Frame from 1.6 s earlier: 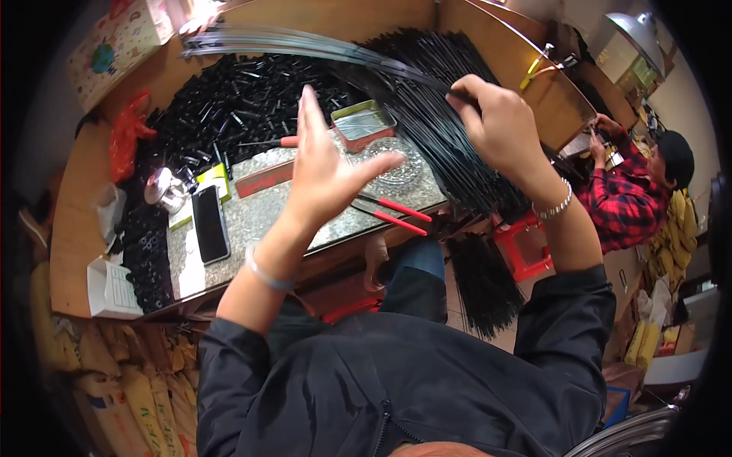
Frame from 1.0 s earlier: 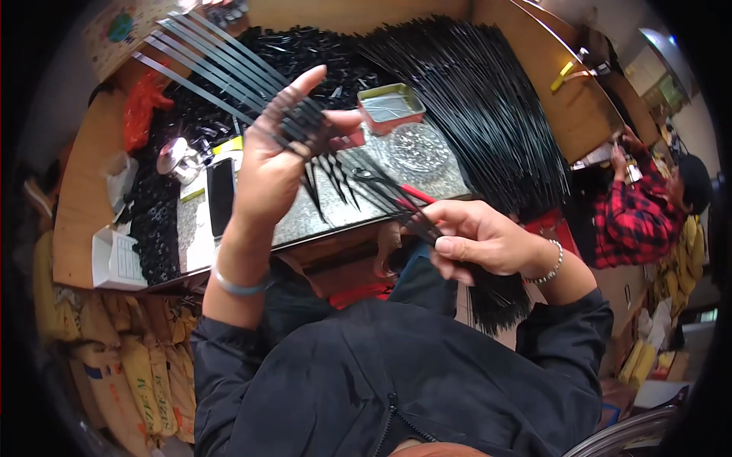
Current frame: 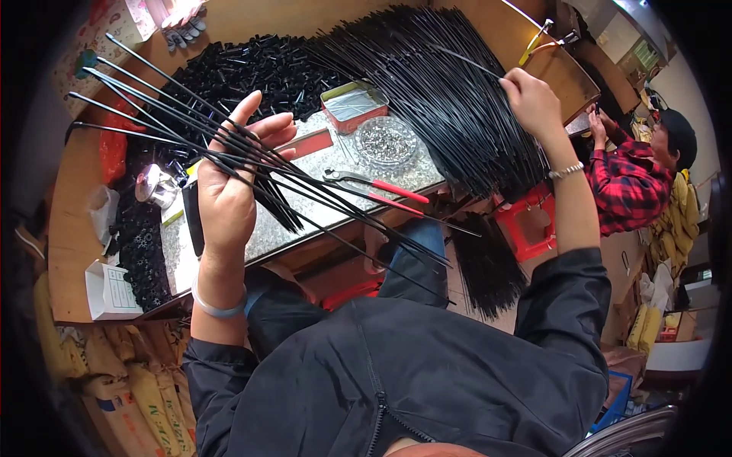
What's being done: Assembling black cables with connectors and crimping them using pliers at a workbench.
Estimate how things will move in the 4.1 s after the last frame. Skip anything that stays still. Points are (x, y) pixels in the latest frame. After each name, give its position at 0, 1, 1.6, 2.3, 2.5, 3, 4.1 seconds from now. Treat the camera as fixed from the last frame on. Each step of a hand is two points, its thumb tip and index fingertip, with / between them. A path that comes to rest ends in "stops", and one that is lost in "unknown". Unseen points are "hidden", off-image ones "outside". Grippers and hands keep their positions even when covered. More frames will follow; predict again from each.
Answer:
bundle of black umbrella ribs: (261, 163) (281, 151) (279, 197) (308, 228) (310, 230) (315, 243) (318, 246)
left hand: (254, 132)/(257, 94) (297, 142)/(308, 125) (259, 163)/(262, 124) (315, 242)/(345, 225) (314, 245)/(349, 226) (314, 242)/(351, 231) (322, 244)/(353, 230)
right hand: (504, 81)/(509, 84) (400, 251)/(375, 251) (347, 255)/(345, 252) (365, 216)/(365, 205) (361, 121)/(363, 114) (352, 110)/(352, 104) (296, 139)/(299, 135)

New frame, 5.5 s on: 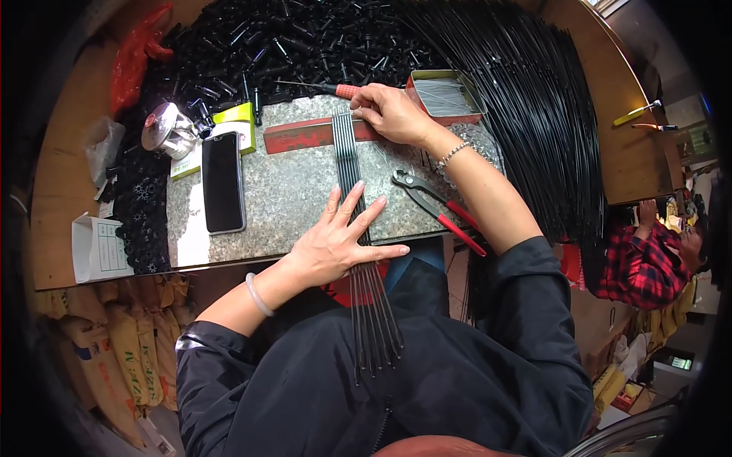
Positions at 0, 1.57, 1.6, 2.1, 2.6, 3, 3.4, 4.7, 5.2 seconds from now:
bundle of black umbrella ribs: (359, 240) (359, 238) (360, 240) (352, 226) (359, 238) (361, 236) hidden hidden (360, 235)
right hand: (357, 112)/(357, 107) (384, 82)/(381, 73) (398, 72)/(400, 64) (423, 101)/(420, 97) (407, 75)/(407, 72) (366, 106)/(365, 107) (362, 106)/(364, 108) (358, 108)/(362, 110) (352, 106)/(352, 105)

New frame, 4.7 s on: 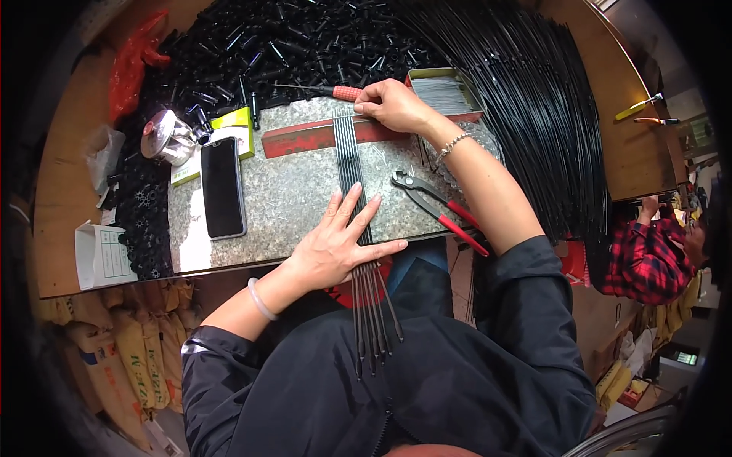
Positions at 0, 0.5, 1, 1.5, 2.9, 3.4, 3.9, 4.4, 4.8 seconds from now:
bundle of black umbrella ribs: hidden (360, 235) (360, 237) (360, 236) (373, 259) (375, 261) (371, 247) stops
thin silver wire: (349, 115) (345, 113) (343, 116) (343, 115) (357, 141) stops
thin silver wire: hidden hidden hidden hidden (435, 295) (418, 299) (425, 301) stops
right hand: (355, 109)/(359, 110) (349, 106)/(349, 105) (352, 107)/(348, 107) (342, 106)/(338, 104) (466, 287)/(462, 292) (447, 292)/(445, 299) (458, 294)/(457, 301) stops

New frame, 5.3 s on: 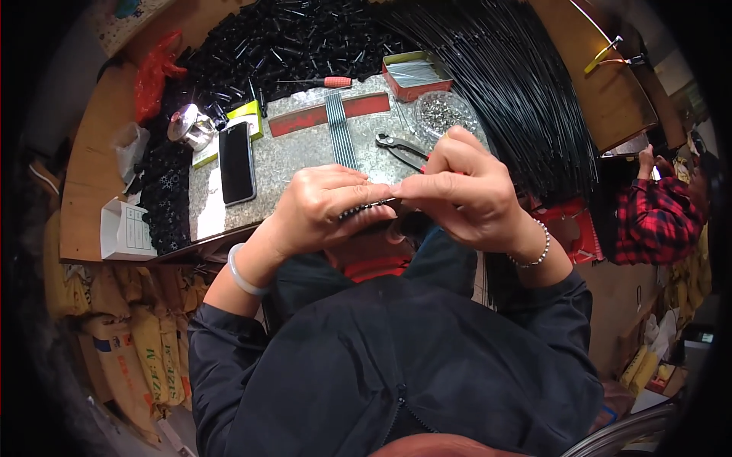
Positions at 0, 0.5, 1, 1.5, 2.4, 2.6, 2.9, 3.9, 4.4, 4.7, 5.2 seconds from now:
bundle of black umbrella ribs: (345, 166) (344, 171) (342, 169) (349, 182) (531, 275) (485, 253) (398, 214) (394, 296) (398, 281) (400, 282) (399, 293)
thin silver wire: (333, 96) (333, 96) (333, 96) (333, 96) hidden hidden hidden (399, 197) (408, 188) (412, 187) (412, 195)
thin silver wire: (381, 202) (369, 207) (350, 214) (399, 183) (557, 290) (539, 279) (492, 252) (404, 207) (410, 198) (413, 200) (412, 205)
left hand: (384, 218)/(382, 193) (382, 222)/(377, 191) (385, 219)/(381, 197) (335, 202)/(367, 154) (364, 219)/(362, 215) (372, 237)/(374, 205) unknown
right hand: (415, 201)/(401, 189) (404, 205)/(391, 192) (389, 219)/(370, 203) (378, 233)/(389, 162) (428, 315)/(448, 277) (384, 228)/(390, 206) (368, 244)/(362, 247) (394, 216)/(379, 233) (397, 205)/(382, 226) (400, 206)/(384, 226) (400, 214)/(384, 230)

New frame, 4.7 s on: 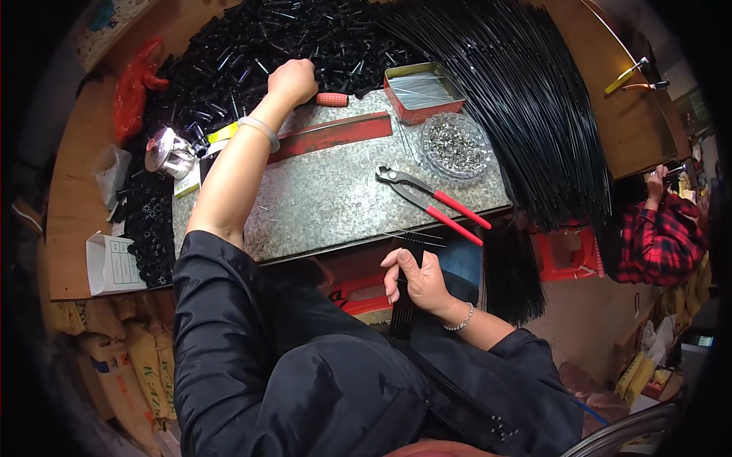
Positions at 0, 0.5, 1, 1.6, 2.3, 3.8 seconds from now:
bundle of black umbrella ribs: (400, 331) (399, 342) (395, 355) stops
thin silver wire: (416, 233) (416, 247) (397, 267) (388, 284) (385, 284) (386, 276)
thin silver wire: (416, 241) (415, 249) (402, 262) (390, 275) stops
small black plastic connector: hidden hidden hidden (334, 257) (352, 256) (362, 254)
long flared black plastic connector: hidden (276, 72) (317, 206) (307, 259) (323, 255) (322, 258)
left hand: (310, 82)/(308, 76) (291, 72)/(281, 74) (329, 208)/(321, 200) (337, 265)/(354, 260) (346, 255)/(364, 248) (360, 259)/(373, 249)
right hand: (402, 251)/(384, 268) (402, 261)/(383, 273) (396, 278)/(374, 279) (384, 299)/(378, 291) (383, 299)/(373, 293) (381, 296)/(366, 289)

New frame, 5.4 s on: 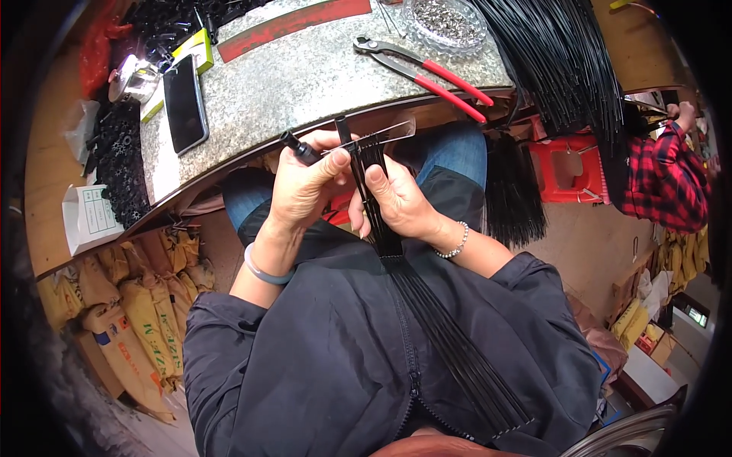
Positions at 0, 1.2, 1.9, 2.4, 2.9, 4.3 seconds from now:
thin silver wire: (373, 135) (361, 139) (366, 137) (367, 135) (364, 143) (366, 153)
long flared black plastic connector: (301, 149) (275, 122) (345, 101) (339, 104) (335, 110) (365, 117)
left hand: (344, 153)/(349, 134) (300, 121)/(315, 96) (338, 93)/(360, 83) (341, 103)/(354, 79) (336, 124)/(361, 124) (368, 168)/(383, 134)
right hand: (374, 167)/(347, 176) (378, 155)/(359, 210) (380, 151)/(361, 204) (377, 154)/(359, 205) (378, 163)/(359, 212) (396, 162)/(375, 214)

